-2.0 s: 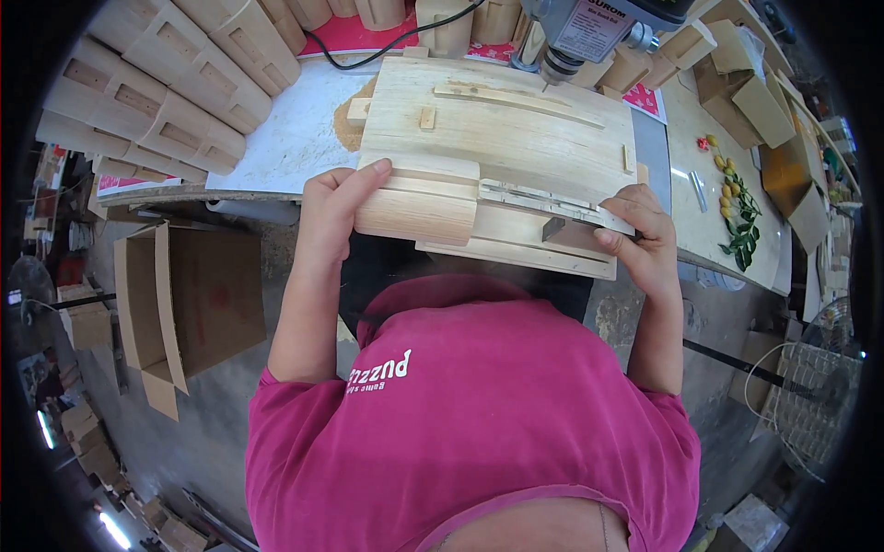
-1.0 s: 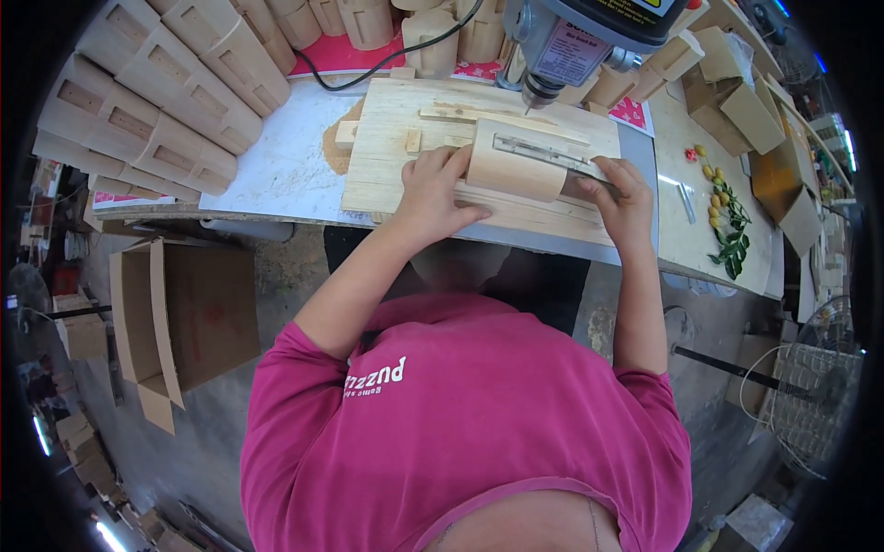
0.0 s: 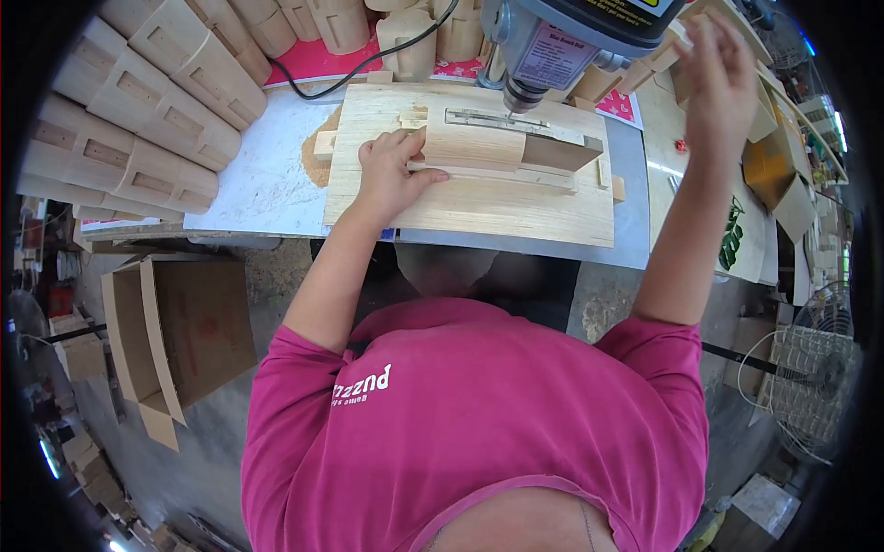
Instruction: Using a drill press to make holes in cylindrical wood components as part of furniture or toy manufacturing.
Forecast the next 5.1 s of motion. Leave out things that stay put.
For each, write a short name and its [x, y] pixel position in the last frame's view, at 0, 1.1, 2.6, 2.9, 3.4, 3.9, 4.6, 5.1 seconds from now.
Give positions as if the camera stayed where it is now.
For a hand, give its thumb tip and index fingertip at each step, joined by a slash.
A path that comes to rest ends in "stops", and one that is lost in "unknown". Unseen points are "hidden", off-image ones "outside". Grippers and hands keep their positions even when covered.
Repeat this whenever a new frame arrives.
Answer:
slotted wooden cylinder: [477, 135] [451, 141] [502, 142] [502, 143] [502, 144] [503, 141] [407, 183] [318, 170]
wooden jig with metal guide strip: [541, 153] [513, 155] [566, 158] [565, 160] [555, 159] [567, 158] [552, 234] [512, 259]
drill press feed lever with red knob: hidden [584, 105] [627, 82] [618, 102] [599, 105] outside [660, 3] hidden
left hand: [438, 180]/[428, 136] [430, 183]/[420, 153] [469, 182]/[460, 138] [469, 183]/[460, 141] [469, 182]/[460, 139] [470, 179]/[459, 140] [370, 207]/[369, 182] [262, 170]/[305, 156]
right hand: [682, 18]/[680, 6] [578, 150]/[582, 137] [657, 109]/[655, 123] [625, 142]/[621, 140] [583, 145]/[584, 139] outside [581, 214]/[579, 204] [542, 234]/[544, 233]

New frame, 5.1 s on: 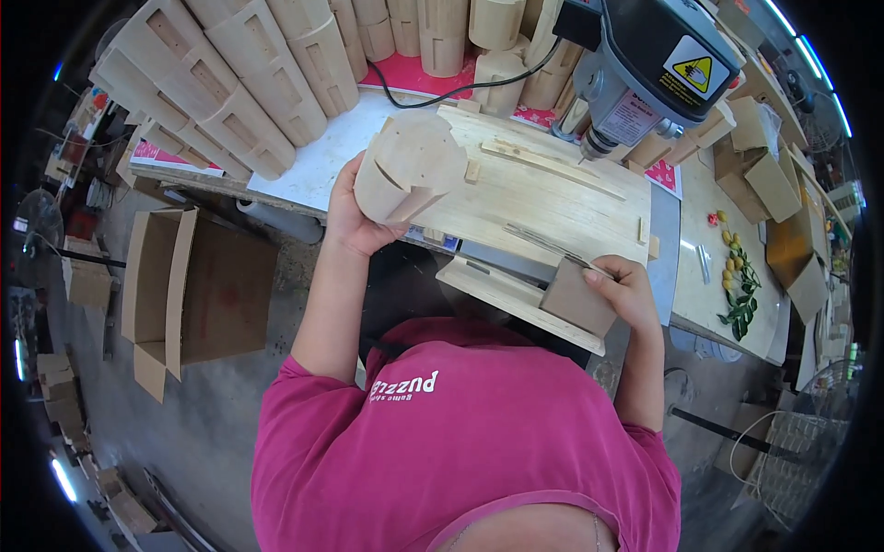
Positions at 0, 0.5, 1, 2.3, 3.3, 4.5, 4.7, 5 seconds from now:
slotted wooden cylinder: [410, 168] [395, 186] [257, 180] [148, 100] hidden hidden hidden hidden
slotted wooden cylinder: [496, 22] [496, 22] [496, 22] [496, 22] [496, 22] [429, 38] [374, 75] [427, 166]
wooden jig with metal guide strip: [555, 291] [580, 276] [577, 275] [596, 263] [577, 268] [557, 255] [538, 291] [580, 273]
left hand: [360, 152]/[402, 153] [351, 169]/[363, 168] [265, 195]/[236, 173] [153, 91]/[122, 92] [442, 30]/[418, 7] [422, 42]/[387, 21] [339, 63]/[325, 42] [410, 149]/[420, 114]
right hand: [586, 273]/[587, 274] [619, 262]/[616, 257] [609, 257]/[606, 251] [616, 247]/[615, 246] [594, 250]/[594, 252] [575, 239]/[575, 242] [557, 267]/[557, 262] [612, 275]/[616, 254]

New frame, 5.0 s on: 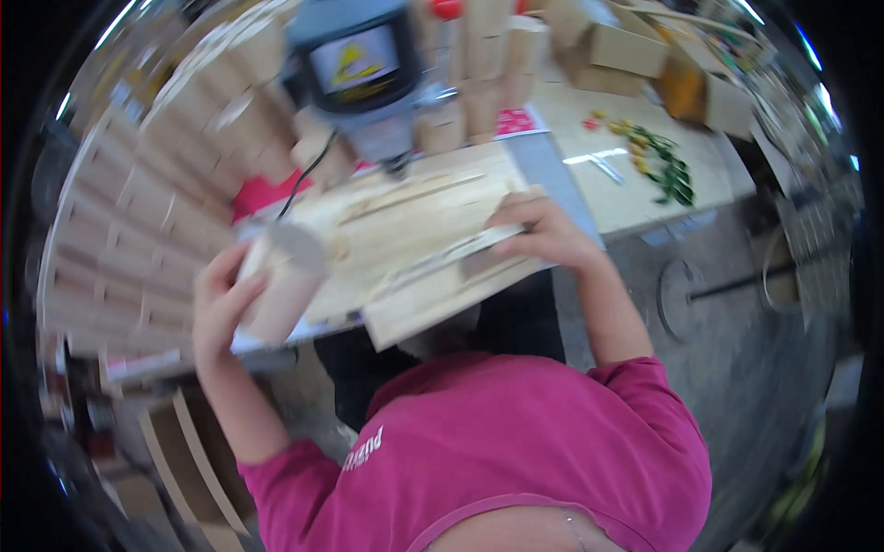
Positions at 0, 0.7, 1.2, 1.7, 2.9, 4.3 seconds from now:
slotted wooden cylinder: [280, 282] [358, 278] [381, 268] [400, 256] [396, 211] [396, 213]
wooden jig with metal guide strip: [467, 273] [466, 246] [465, 242] [474, 239] [456, 197] [457, 200]
drill press feed lever with red knob: [443, 41] [443, 41] [443, 41] [443, 41] [443, 41] [471, 127]
left hand: [261, 278]/[259, 241] [367, 266]/[370, 244] [377, 234]/[375, 223] [403, 295]/[365, 266] [386, 256]/[372, 229] [388, 257]/[368, 245]
right hand: [496, 255]/[490, 234] [490, 230]/[484, 213] [489, 228]/[483, 211] [500, 232]/[504, 197] [466, 197]/[487, 165] [476, 168]/[471, 161]

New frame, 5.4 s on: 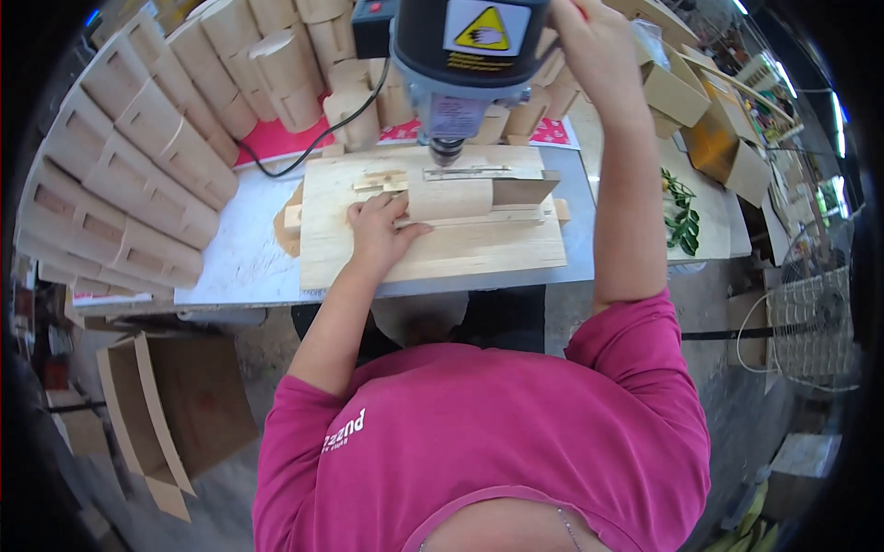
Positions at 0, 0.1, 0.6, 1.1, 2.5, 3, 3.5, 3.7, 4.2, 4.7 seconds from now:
slotted wooden cylinder: [450, 189] [451, 191] [449, 197] [456, 206] [442, 211] [293, 276] [359, 267] [373, 256] [385, 260] [434, 242]
wooden jig with metal guide strip: [512, 193] [512, 193] [512, 200] [517, 203] [505, 221] [491, 313] [493, 268] [494, 260] [499, 261] [498, 244]
drill press feed lever with red knob: [551, 50] [551, 71] [532, 127] [523, 162] [545, 45] stops
left hand: [426, 231]/[414, 204] [426, 231]/[414, 202] [424, 238]/[413, 206] [429, 240]/[418, 207] [421, 247]/[409, 222] [252, 256]/[262, 264] [322, 240]/[332, 251] [338, 232]/[346, 248] [354, 232]/[353, 259] [396, 233]/[398, 242]
right hand: outside/[552, 6] [565, 24]/[563, 34] [550, 157]/[543, 161] [533, 191]/[521, 183] [520, 216]/[522, 197] [504, 282]/[509, 282] [542, 260]/[541, 241] [542, 249]/[540, 234] [544, 250]/[540, 234] [513, 240]/[512, 222]

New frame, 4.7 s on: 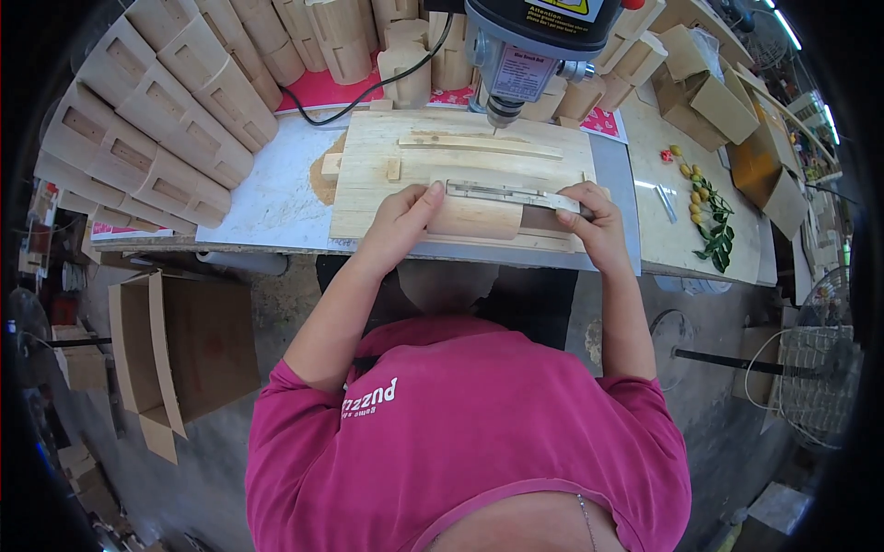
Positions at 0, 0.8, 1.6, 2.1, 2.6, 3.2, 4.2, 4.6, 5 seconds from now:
slotted wooden cylinder: [475, 206] [483, 158] [465, 156] [468, 158] [466, 159] [500, 159] stops
wooden jig with metal guide strip: [539, 218] [542, 169] [532, 170] [535, 171] [530, 171] [561, 173] [549, 171] [555, 171] [560, 172]
drill press feed lever with red knob: [622, 14] hidden [623, 18] [603, 68] [580, 105] hidden [582, 108] [595, 89] [609, 33]
left hand: [438, 189]/[438, 201] [455, 197]/[439, 149] [438, 199]/[422, 175] [441, 199]/[424, 176] [437, 200]/[424, 173] [469, 198]/[459, 165] stops
right hand: [555, 216]/[556, 199] [552, 173]/[569, 155] outside [644, 66]/[635, 73] [566, 151]/[568, 145] outside [566, 153]/[566, 145] [610, 110]/[604, 106] [619, 15]/[607, 24]

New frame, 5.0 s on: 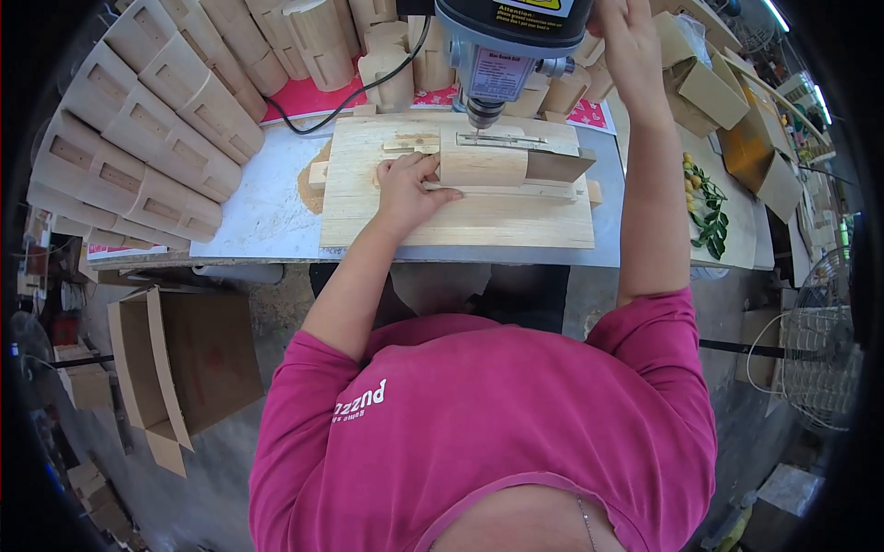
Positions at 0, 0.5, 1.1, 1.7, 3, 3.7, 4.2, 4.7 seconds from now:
slotted wooden cylinder: [483, 156] [459, 210] [337, 229] [401, 221] [455, 156] stops
wooden jig with metal guide strip: [547, 167] [532, 223] [493, 283] [506, 239] [518, 164] stops
drill press feed lever with red knob: [587, 23] [597, 13] [609, 0] [609, 0] hidden hidden [588, 85] [572, 107]
left hand: [458, 197]/[447, 164] [421, 247]/[411, 218] [283, 197]/[300, 204] [348, 186]/[367, 204] [428, 197]/[417, 161] stops
right hand: [597, 4]/[586, 14] [558, 209]/[559, 193] [534, 268]/[537, 249] [552, 238]/[555, 216] [527, 164]/[535, 137] outside [617, 83]/[603, 90] [554, 151]/[548, 144]

